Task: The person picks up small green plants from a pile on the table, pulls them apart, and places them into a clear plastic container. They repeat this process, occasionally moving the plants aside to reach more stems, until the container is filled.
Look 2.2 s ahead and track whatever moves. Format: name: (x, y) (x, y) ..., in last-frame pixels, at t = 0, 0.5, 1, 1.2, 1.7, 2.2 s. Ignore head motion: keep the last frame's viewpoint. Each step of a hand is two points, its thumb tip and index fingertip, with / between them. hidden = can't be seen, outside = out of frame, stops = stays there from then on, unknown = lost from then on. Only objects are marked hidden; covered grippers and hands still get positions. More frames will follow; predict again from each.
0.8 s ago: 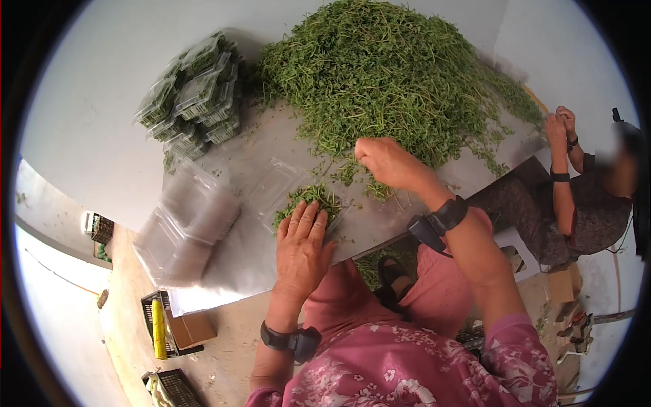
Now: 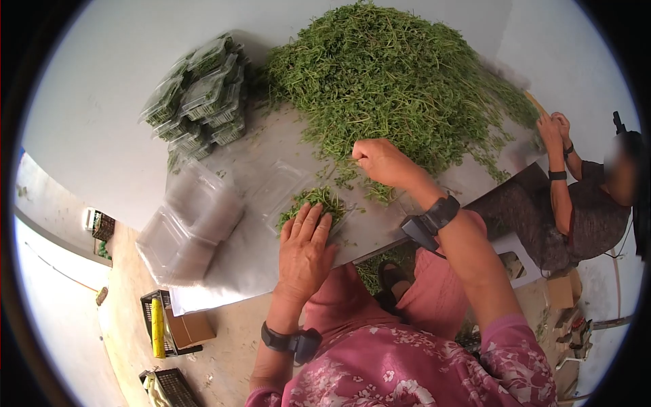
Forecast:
left hand: (331, 248)/(328, 214) (298, 231)/(268, 205) (303, 228)/(302, 213) (301, 231)/(302, 217) (304, 228)/(297, 205) (288, 228)/(284, 206)
right hand: (361, 161)/(360, 159) (323, 186)/(318, 174) (332, 208)/(330, 205) (332, 211)/(332, 208) (333, 195)/(331, 194) (335, 188)/(330, 187)

